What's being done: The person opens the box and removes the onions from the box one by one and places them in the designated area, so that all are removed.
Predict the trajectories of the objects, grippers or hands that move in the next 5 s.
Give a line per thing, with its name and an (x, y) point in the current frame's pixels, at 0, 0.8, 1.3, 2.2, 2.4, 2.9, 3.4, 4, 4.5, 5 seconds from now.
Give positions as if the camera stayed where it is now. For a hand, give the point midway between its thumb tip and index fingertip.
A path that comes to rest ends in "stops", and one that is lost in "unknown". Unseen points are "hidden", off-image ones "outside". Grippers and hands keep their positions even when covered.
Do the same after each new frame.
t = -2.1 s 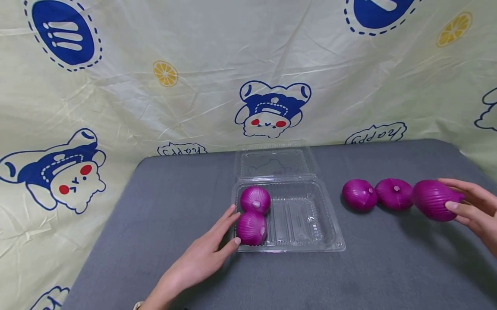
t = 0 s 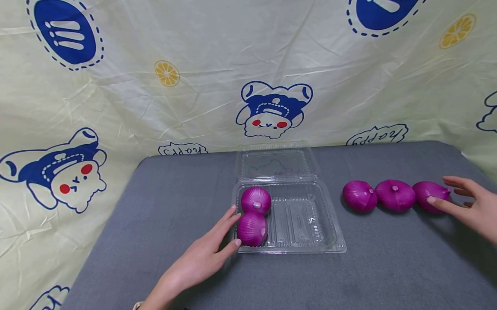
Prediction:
purple onion: (252, 229) (252, 229) (252, 229) (252, 229) (252, 229) (252, 229) (252, 229) (252, 229) (252, 230) (262, 230)
right hand: (442, 185) (404, 192) (367, 200) (315, 217) (305, 220) (280, 226) (262, 225) (253, 227) (253, 227) (259, 225)

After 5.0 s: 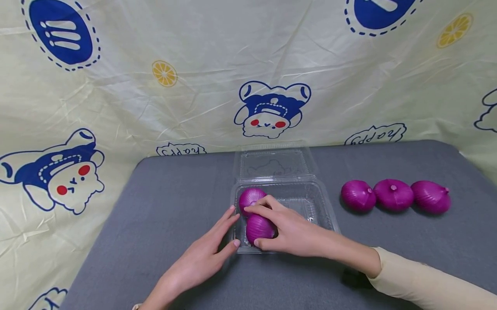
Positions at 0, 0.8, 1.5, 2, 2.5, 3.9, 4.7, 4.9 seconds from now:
purple onion: (261, 230) (286, 229) (312, 220) (334, 222) (357, 224) (380, 230) stops
right hand: (258, 225) (286, 233) (309, 224) (331, 227) (355, 227) (379, 232) (371, 226) (355, 226)

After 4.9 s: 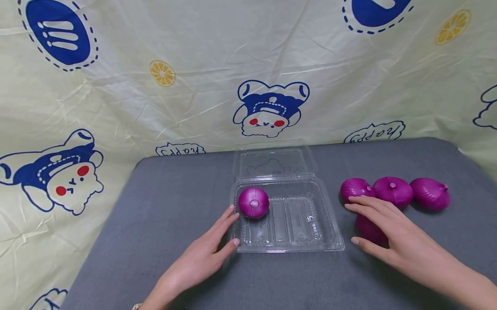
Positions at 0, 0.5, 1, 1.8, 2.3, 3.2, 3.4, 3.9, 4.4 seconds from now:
purple onion: (254, 202) (254, 202) (254, 202) (254, 202) (253, 204) (254, 214) (255, 215) (266, 212) (288, 217)
right hand: (355, 224) (318, 226) (286, 221) (264, 203) (261, 205) (258, 216) (259, 217) (270, 214) (291, 218)

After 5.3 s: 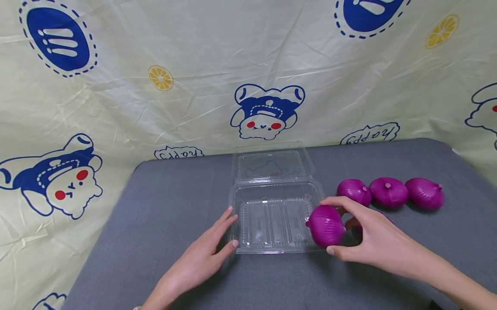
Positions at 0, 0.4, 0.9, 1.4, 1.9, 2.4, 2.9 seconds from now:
purple onion: (326, 226) (352, 226) (383, 224) (415, 215) (420, 221) (411, 223) (408, 223)
right hand: (330, 225) (349, 223) (383, 225) (412, 216) (421, 222) (415, 224) (413, 224)

